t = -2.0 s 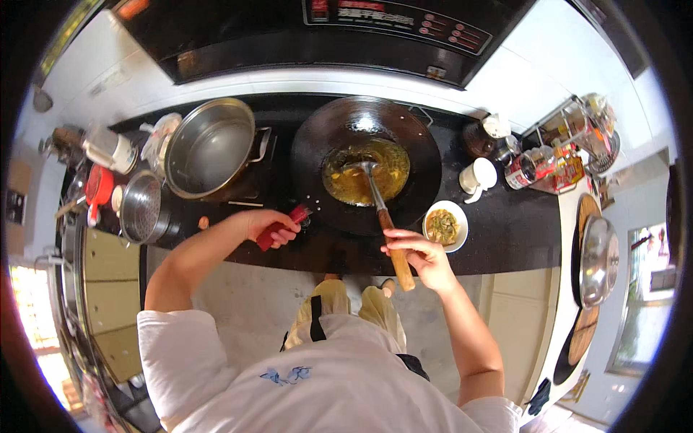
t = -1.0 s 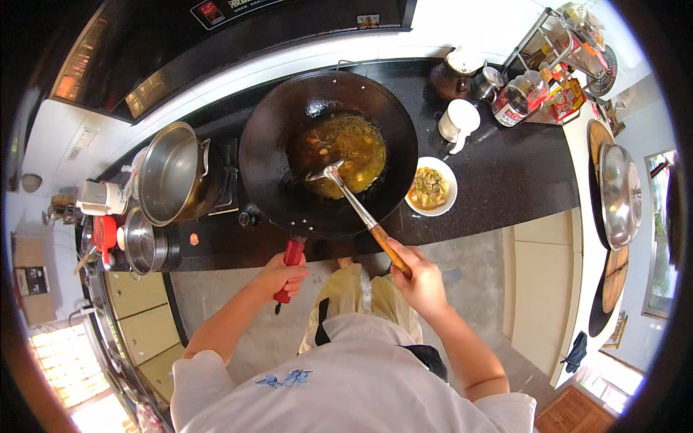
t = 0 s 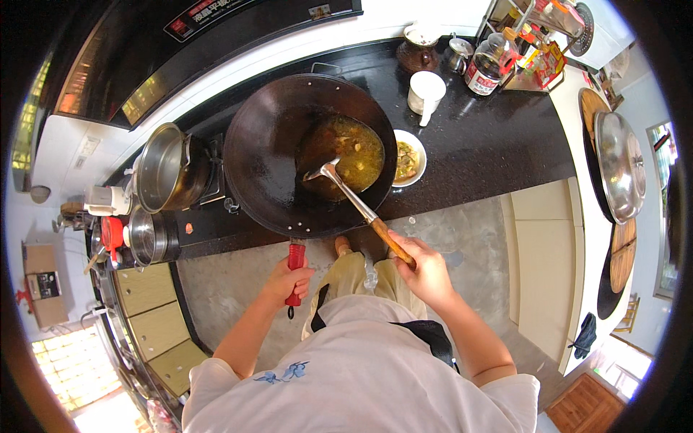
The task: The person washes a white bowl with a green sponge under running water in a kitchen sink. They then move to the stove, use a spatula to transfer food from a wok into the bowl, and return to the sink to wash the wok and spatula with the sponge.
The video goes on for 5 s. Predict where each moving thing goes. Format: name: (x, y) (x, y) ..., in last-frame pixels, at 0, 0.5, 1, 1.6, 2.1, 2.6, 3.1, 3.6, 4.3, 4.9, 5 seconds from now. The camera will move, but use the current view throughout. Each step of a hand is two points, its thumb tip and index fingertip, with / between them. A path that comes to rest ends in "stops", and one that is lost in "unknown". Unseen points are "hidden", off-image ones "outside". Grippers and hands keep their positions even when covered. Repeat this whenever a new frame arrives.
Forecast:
metal spatula with wooden handle: (364, 209) (377, 205) (385, 182) (404, 132) (407, 107) (403, 117) (392, 151) (397, 156) (446, 167) (480, 173) (480, 175)
left hand: (313, 273)/(301, 268) (315, 270)/(304, 265) (315, 268)/(305, 263) (314, 268)/(302, 262) (300, 257)/(291, 251) (297, 254)/(288, 248) (301, 257)/(291, 250) (305, 257)/(295, 251) (303, 257)/(293, 252) (310, 258)/(301, 254) (311, 258)/(301, 254)
right hand: (401, 260)/(394, 233) (408, 255)/(402, 228) (424, 232)/(416, 204) (448, 175)/(438, 154) (449, 128)/(436, 104) (438, 89)/(436, 89) (434, 148)/(428, 143) (441, 159)/(435, 154) (512, 181)/(503, 174) (535, 190)/(527, 184) (531, 190)/(524, 184)

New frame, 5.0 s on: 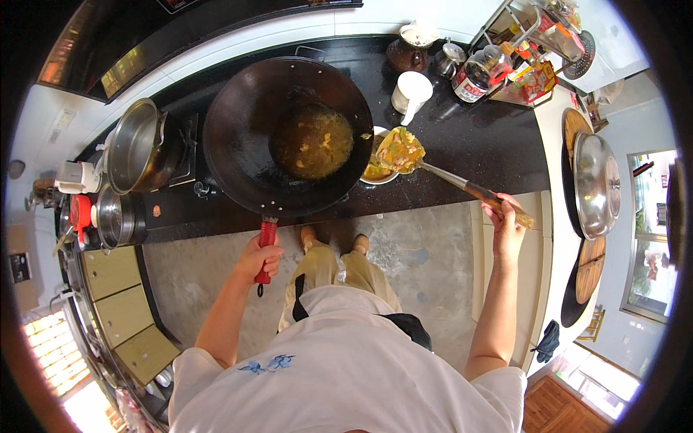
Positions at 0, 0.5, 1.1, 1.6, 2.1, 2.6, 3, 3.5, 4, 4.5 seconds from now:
metal spatula with wooden handle: (458, 181) (445, 175) (425, 168) (336, 149) (352, 166) (369, 176) (390, 178) (416, 175) (440, 180) (390, 142)
left hand: (281, 250)/(272, 245) (273, 252)/(262, 248) (277, 253)/(267, 247) (288, 251)/(277, 246) (298, 254)/(286, 250) (304, 257)/(292, 252) (304, 255)/(293, 251) (303, 251)/(292, 247) stops
right hand: (507, 201)/(501, 194) (477, 199)/(476, 191) (452, 228)/(449, 218) (377, 206)/(370, 200) (402, 222)/(383, 188) (406, 221)/(400, 193) (433, 216)/(426, 193) (463, 210)/(455, 189) (487, 218)/(481, 197) (435, 176)/(427, 155)

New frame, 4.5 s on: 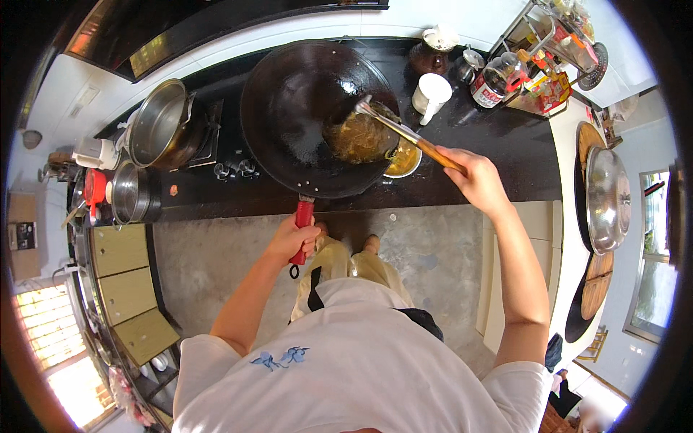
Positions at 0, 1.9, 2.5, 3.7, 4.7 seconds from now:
metal spatula with wooden handle: (409, 134) (443, 171) (457, 145) (372, 121) (398, 136)
left hand: (319, 231)/(308, 226) (319, 226)/(308, 219) (313, 224)/(303, 217) (300, 221)/(291, 214) (300, 220)/(292, 212)
right hand: (451, 170)/(444, 149) (488, 213)/(482, 191) (501, 199)/(496, 172) (415, 160)/(408, 141) (447, 161)/(437, 146)

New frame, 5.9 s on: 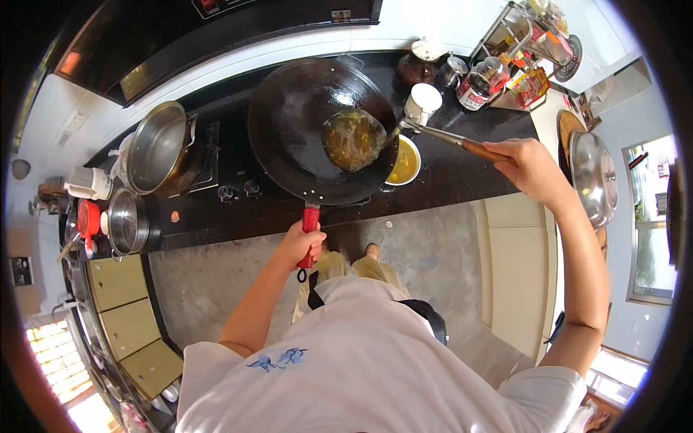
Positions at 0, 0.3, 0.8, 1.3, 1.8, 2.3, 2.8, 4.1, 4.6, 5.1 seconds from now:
black wok with red handle: (323, 131) (324, 131) (323, 132) (321, 132) (320, 131) (320, 132) (312, 130) (281, 138) (266, 188) (194, 310)
metal spatula with wooden handle: (449, 137) (424, 131) (406, 151) (391, 173) (375, 187) (387, 185) (412, 177) (441, 178) (359, 224) (225, 324)
left hand: (325, 236)/(316, 230) (327, 237)/(318, 231) (328, 238)/(318, 232) (326, 237)/(316, 232) (323, 236)/(315, 232) (321, 237)/(311, 232) (318, 234)/(308, 229) (288, 240)/(280, 234) (295, 297)/(286, 293) (267, 373)/(261, 373)
right hand: (503, 164)/(489, 142) (460, 153)/(450, 142) (423, 193)/(426, 174) (414, 211)/(413, 193) (408, 215)/(402, 202) (417, 212)/(412, 201) (450, 208)/(441, 196) (457, 231)/(461, 207) (413, 258)/(398, 230) (251, 328)/(243, 319)

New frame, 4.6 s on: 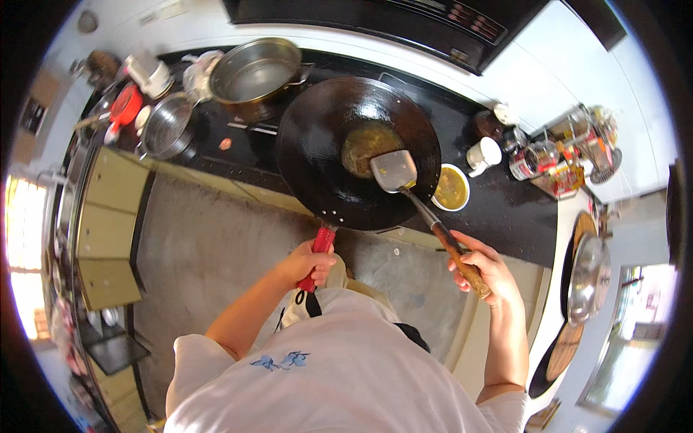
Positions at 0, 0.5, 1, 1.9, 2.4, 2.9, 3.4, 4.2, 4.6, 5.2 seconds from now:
black wok with red handle: (358, 154) (238, 215) (125, 251) (72, 238) (68, 233) (71, 230) (69, 230) (68, 216) (58, 239) (59, 248)
metal spatula with wooden handle: (429, 216) (262, 253) (124, 263) (67, 215) (64, 200) (66, 191) (67, 189) (61, 207) (54, 225) (55, 233)
gold spoon: hidden hidden hidden hidden hidden (68, 206) (68, 206) (68, 206) (68, 206) (87, 210)
left hand: (334, 262)/(325, 255) (257, 330)/(249, 328) (146, 317)/(144, 320) (74, 244)/(74, 248) (67, 228)/(68, 232) (69, 230)/(70, 232) (68, 240)/(69, 242) (62, 227)/(63, 231) (55, 238)/(56, 243) (55, 244)/(56, 249)
right hand: (466, 258)/(454, 235) (301, 266)/(287, 257) (127, 262)/(129, 264) (65, 207)/(68, 208) (62, 191)/(65, 194) (66, 186)/(67, 186) (67, 186)/(67, 184) (58, 199)/(63, 201) (75, 199)/(77, 199) (93, 207)/(94, 206)

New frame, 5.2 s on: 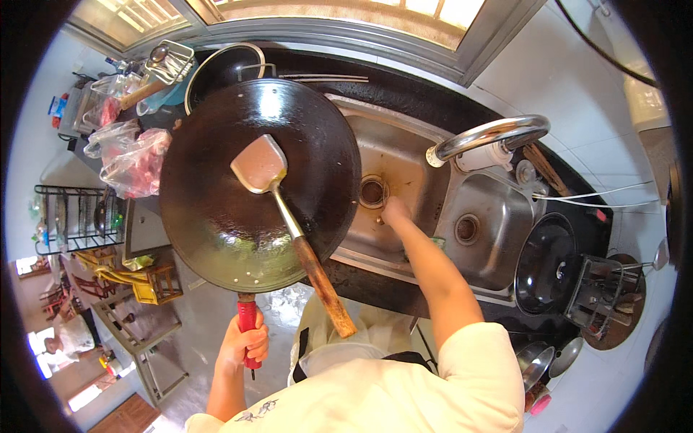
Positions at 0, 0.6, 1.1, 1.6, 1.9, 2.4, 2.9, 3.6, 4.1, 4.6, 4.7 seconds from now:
black wok with red handle: (260, 185) (361, 203) (384, 201) (381, 203) (374, 200) (369, 190) (371, 190) (377, 190) stops
metal spatula with wooden handle: (295, 231) (380, 251) (392, 239) (388, 239) (377, 234) (369, 224) (367, 227) (366, 219) (366, 219) (366, 219) hidden
green striped sponge: (437, 244) (466, 265) (492, 285) (454, 248) (441, 238) (415, 236) (402, 224) (398, 208) (402, 202) stops
gold spoon: (380, 219) (445, 244) (527, 278) (498, 248) (481, 236) (452, 226) (429, 208) (406, 186) hidden hidden hidden
left hand: (263, 333)/(253, 327) (311, 328)/(301, 319) (319, 299)/(315, 288) (318, 292)/(313, 282) (309, 284)/(303, 275) (299, 274)/(295, 264) (301, 254)/(295, 242) (336, 258)/(332, 239) (359, 269)/(366, 255) (374, 401)/(389, 404) (369, 424)/(381, 427)
right hand: (386, 211)/(389, 208) (443, 265)/(447, 262) (494, 294)/(499, 295) (473, 270)/(477, 272) (460, 262)/(465, 262) (434, 256)/(438, 256) (418, 239)/(422, 236) (419, 212)/(421, 208) (399, 291)/(404, 282) outside outside

